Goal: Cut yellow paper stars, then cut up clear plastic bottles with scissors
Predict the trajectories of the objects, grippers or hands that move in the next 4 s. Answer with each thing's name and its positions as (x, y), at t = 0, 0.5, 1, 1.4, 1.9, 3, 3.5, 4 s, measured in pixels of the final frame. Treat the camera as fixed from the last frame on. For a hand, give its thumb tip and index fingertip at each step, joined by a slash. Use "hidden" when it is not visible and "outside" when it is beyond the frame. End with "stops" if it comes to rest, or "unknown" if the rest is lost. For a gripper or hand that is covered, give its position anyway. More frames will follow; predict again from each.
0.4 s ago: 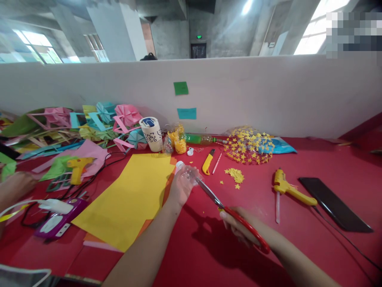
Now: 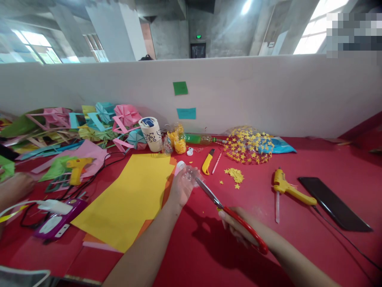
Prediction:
clear plastic bottle top with white cap: (188, 175) (188, 174) (190, 176) (190, 176) (192, 177) (195, 177) (197, 179) (197, 179)
left hand: (186, 168)/(190, 168) (185, 168)/(188, 168) (190, 169)/(192, 167) (190, 170)/(192, 168) (190, 168)/(193, 169) (191, 167)/(196, 169) (194, 171)/(199, 172) (194, 170)/(199, 171)

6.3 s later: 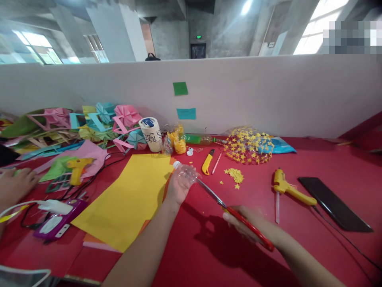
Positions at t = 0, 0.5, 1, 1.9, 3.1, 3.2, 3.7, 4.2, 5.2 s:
clear plastic bottle top with white cap: (186, 174) (188, 175) (188, 175) (189, 175) (193, 177) (192, 177) (195, 178) (197, 180) (198, 181)
left hand: (181, 166)/(186, 166) (186, 167)/(190, 167) (186, 167)/(189, 167) (186, 166)/(190, 168) (189, 167)/(192, 170) (188, 167)/(193, 169) (191, 168)/(197, 173) (192, 169)/(198, 172) (194, 170)/(199, 172)
right hand: (222, 215)/(234, 227) (218, 211)/(227, 228) (217, 211)/(226, 228) (217, 211)/(227, 228) (214, 209)/(228, 226) (214, 210)/(228, 226) (214, 207)/(228, 224) stops

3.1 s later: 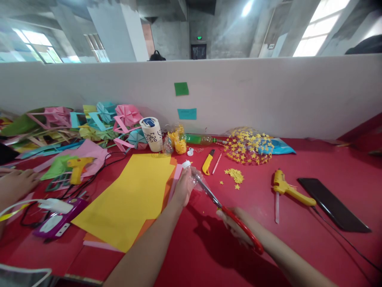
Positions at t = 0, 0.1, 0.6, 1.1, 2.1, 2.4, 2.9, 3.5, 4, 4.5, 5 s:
left hand: (190, 167)/(193, 170) (188, 167)/(193, 169) (191, 168)/(197, 173) (193, 169)/(199, 172) (194, 170)/(200, 172) (195, 171)/(200, 172) (195, 172)/(198, 170) (181, 164)/(187, 166) (183, 166)/(188, 168) stops
right hand: (214, 209)/(229, 225) (214, 209)/(228, 225) (214, 207)/(228, 224) (216, 206)/(225, 224) (216, 206)/(225, 223) (216, 204)/(226, 224) (214, 207)/(228, 223) (220, 210)/(230, 222) (219, 217)/(231, 229) (217, 211)/(227, 228) (217, 211)/(227, 229)

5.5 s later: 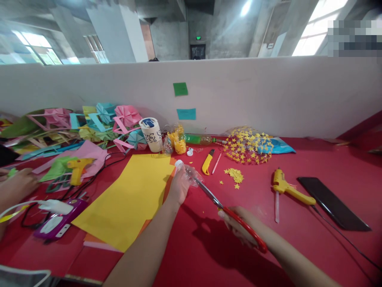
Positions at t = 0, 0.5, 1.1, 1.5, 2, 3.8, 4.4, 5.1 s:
clear plastic bottle top with white cap: (187, 174) (187, 173) (189, 174) (192, 176) (193, 177) (199, 183) (189, 173) (188, 174)
left hand: (185, 165)/(189, 169) (182, 164)/(186, 167) (185, 166)/(186, 167) (189, 168)/(191, 171) (189, 168)/(192, 171) (193, 174)/(195, 171) (184, 166)/(188, 166) (185, 164)/(188, 167)
right hand: (214, 210)/(229, 226) (216, 213)/(229, 228) (215, 210)/(228, 227) (216, 209)/(225, 226) (212, 210)/(228, 225) (213, 208)/(228, 224) (218, 208)/(228, 224) (222, 208)/(231, 224)

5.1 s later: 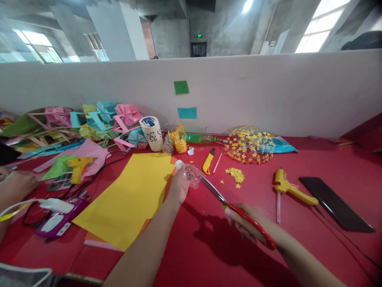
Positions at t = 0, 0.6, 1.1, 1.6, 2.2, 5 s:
red-handled scissors: (233, 207) (230, 210) (229, 209) (227, 212) (226, 211) (226, 208)
right hand: (222, 208)/(232, 224) (220, 210)/(231, 227) (218, 209)/(230, 226) (216, 213)/(230, 228) (214, 212)/(230, 227) (216, 206)/(226, 224)

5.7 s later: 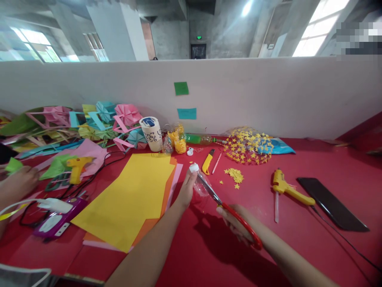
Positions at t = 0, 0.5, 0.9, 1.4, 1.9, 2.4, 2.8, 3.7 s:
red-handled scissors: (226, 207) (235, 205) (231, 212) (229, 210) (228, 210) (227, 210) stops
clear plastic bottle top with white cap: (199, 183) (189, 173) (186, 174) (188, 174) (189, 175) (189, 174) (187, 174) (192, 176)
left hand: (195, 173)/(196, 168) (183, 165)/(187, 166) (182, 166)/(185, 167) (185, 164)/(189, 168) (186, 165)/(190, 169) (186, 166)/(190, 168) (183, 164)/(188, 168) (189, 166)/(192, 170)
right hand: (214, 207)/(227, 223) (224, 205)/(231, 218) (219, 216)/(234, 227) (219, 211)/(230, 227) (218, 211)/(229, 227) stops

